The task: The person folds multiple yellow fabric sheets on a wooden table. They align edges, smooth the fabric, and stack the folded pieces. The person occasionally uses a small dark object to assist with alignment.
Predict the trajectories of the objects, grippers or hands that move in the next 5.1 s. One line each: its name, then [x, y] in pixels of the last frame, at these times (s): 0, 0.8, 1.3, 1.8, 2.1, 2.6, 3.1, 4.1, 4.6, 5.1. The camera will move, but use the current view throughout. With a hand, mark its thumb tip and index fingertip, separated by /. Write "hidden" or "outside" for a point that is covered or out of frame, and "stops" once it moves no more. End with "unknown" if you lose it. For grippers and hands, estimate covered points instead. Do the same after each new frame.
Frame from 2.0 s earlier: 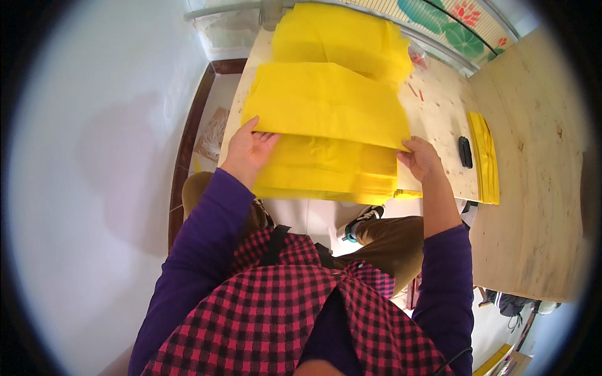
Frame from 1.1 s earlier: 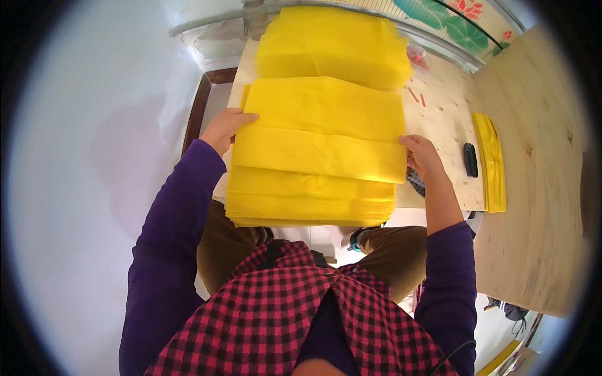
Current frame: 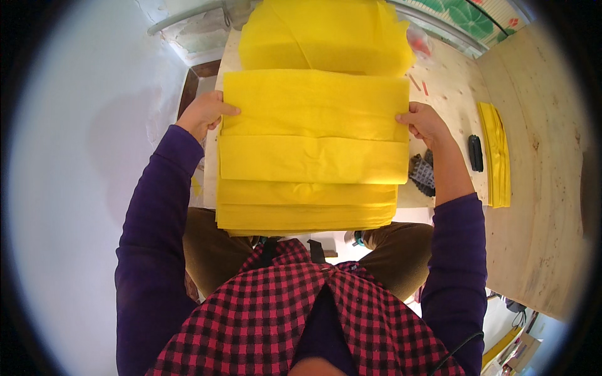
left hand: [239, 108]/[237, 107] [234, 110]/[234, 107] [233, 109]/[232, 107] [234, 103]/[237, 99] [236, 113]/[242, 105] [238, 105]/[239, 100] [240, 109]/[241, 98] [239, 105]/[242, 96] [240, 104]/[242, 96] [232, 119]/[237, 113]
right hand: [395, 116]/[397, 115] [397, 115]/[396, 112] [395, 111]/[392, 107] [396, 110]/[395, 107] [392, 112]/[391, 107] [390, 114]/[389, 110] [393, 114]/[391, 109] [394, 108]/[393, 107] [396, 104]/[395, 99] [401, 120]/[399, 117]

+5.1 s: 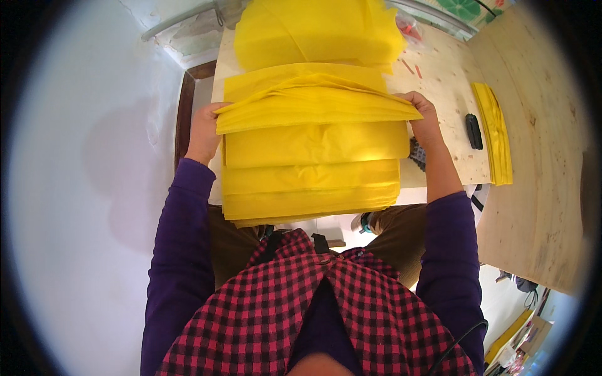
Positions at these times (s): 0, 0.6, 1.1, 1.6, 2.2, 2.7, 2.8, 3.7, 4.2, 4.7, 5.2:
left hand: [232, 113]/[237, 107] [231, 108]/[232, 101] [204, 81]/[212, 72] [302, 95]/[302, 86] [294, 107]/[299, 93] [245, 94]/[244, 89] [242, 94]/[243, 89] [290, 75]/[279, 78] [297, 111]/[294, 93] stops
right hand: [398, 103]/[395, 100] [395, 114]/[394, 109] [393, 117]/[393, 111] [391, 119]/[392, 112] [390, 119]/[391, 114] [390, 119]/[391, 113] [391, 119]/[391, 113] [390, 118]/[391, 113] [401, 114]/[397, 104] [382, 98]/[384, 82] [329, 103]/[328, 96]

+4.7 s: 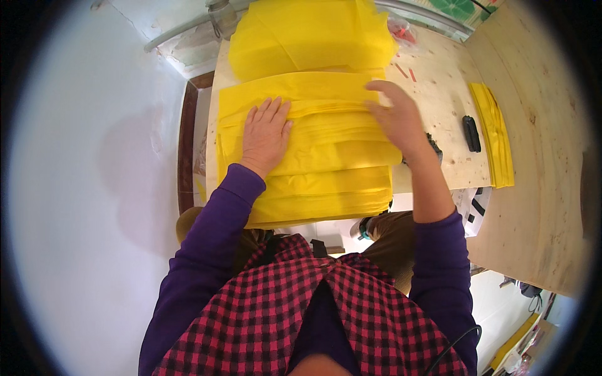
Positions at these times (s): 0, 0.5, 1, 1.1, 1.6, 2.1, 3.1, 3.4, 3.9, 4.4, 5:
left hand: [288, 123]/[287, 104] [290, 122]/[288, 103] [277, 112]/[277, 102] [278, 110]/[275, 106] [272, 118]/[274, 110] [265, 123]/[268, 119] [262, 130]/[270, 119] [263, 135]/[274, 121] [261, 138]/[273, 125] [242, 141]/[239, 128] [316, 127]/[299, 101]
right hand: [369, 103]/[371, 87] [319, 110]/[318, 103] [322, 110]/[318, 105] [321, 110]/[317, 105] [321, 110]/[319, 110] [327, 118]/[323, 116] [343, 131]/[340, 121] [298, 128]/[311, 105] [322, 139]/[344, 110] [322, 136]/[348, 108] [323, 138]/[349, 109]

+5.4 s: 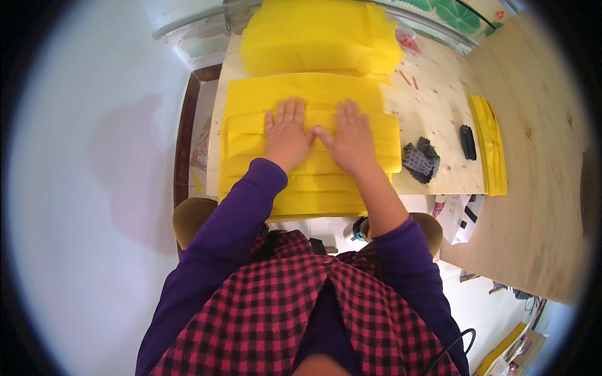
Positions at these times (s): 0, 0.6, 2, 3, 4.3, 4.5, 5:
bundle of yellow fabric sheets: [312, 142] [314, 144] [316, 138] hidden [305, 144] [302, 145] [325, 65]
dark gray knit glove: [420, 160] [420, 160] [420, 160] [418, 152] [424, 114] stops
left hand: [314, 128]/[298, 101] [316, 127]/[295, 100] [277, 121]/[255, 99] unknown
right hand: [314, 130]/[342, 104] [349, 132]/[375, 113] [372, 66]/[345, 60] [421, 158]/[426, 147] [319, 121]/[323, 110] [322, 120]/[323, 110] [385, 69]/[372, 49]

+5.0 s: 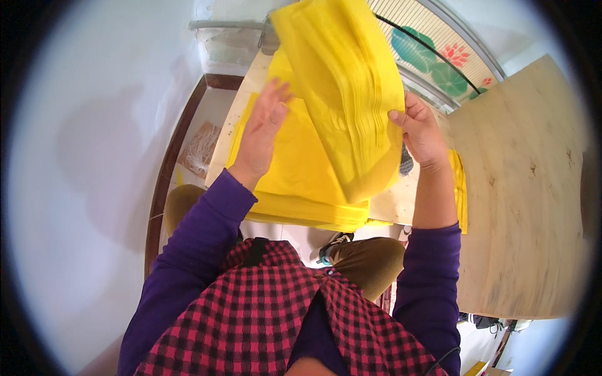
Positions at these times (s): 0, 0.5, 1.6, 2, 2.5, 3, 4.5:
bundle of yellow fabric sheets: [346, 99] [341, 141] [414, 213] [466, 224] [403, 182] [394, 203] [387, 195]
dark gray knit glove: [406, 162] [406, 162] [406, 162] [406, 162] [406, 162] [406, 162] [406, 133]
left hand: [281, 103]/[276, 79] [322, 100]/[330, 91] [419, 178]/[423, 175] [408, 188]/[410, 178] [397, 114]/[399, 110] [416, 190]/[426, 182] [398, 134]/[399, 125]
right hand: [387, 111]/[381, 96] [372, 144]/[368, 129] [415, 243]/[413, 226] [453, 255]/[457, 242] [413, 205]/[409, 197] [406, 212]/[404, 203] [383, 217]/[404, 201]

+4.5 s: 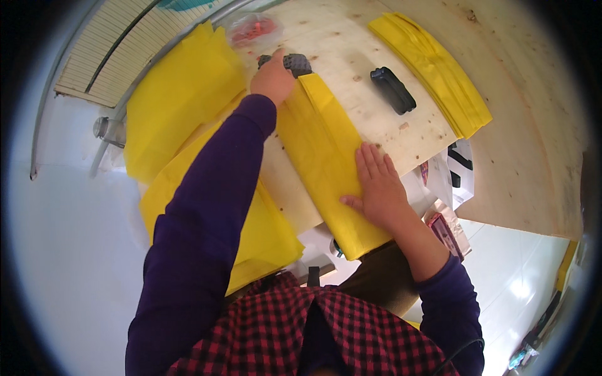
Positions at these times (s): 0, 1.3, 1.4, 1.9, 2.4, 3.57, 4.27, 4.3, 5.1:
bundle of yellow fabric sheets: [329, 164] [332, 167] [332, 167] [339, 167] [334, 171] [335, 170] [341, 167] [342, 168] [355, 156]
dark gray knit glove: [290, 64] [286, 46] stops
left hand: [290, 71]/[284, 58] [345, 110]/[328, 83] [346, 109]/[329, 83] [347, 109]/[329, 82] [363, 124]/[353, 89] [326, 112]/[344, 97] [303, 132]/[293, 108] [302, 133]/[287, 113] [289, 111]/[291, 106]
right hand: [344, 197]/[362, 149] [340, 205]/[360, 154] [343, 212]/[360, 160] [392, 197]/[394, 190] [374, 196]/[374, 198] [372, 207]/[371, 200] [384, 197]/[380, 189] [386, 196]/[381, 188] [411, 201]/[408, 189]

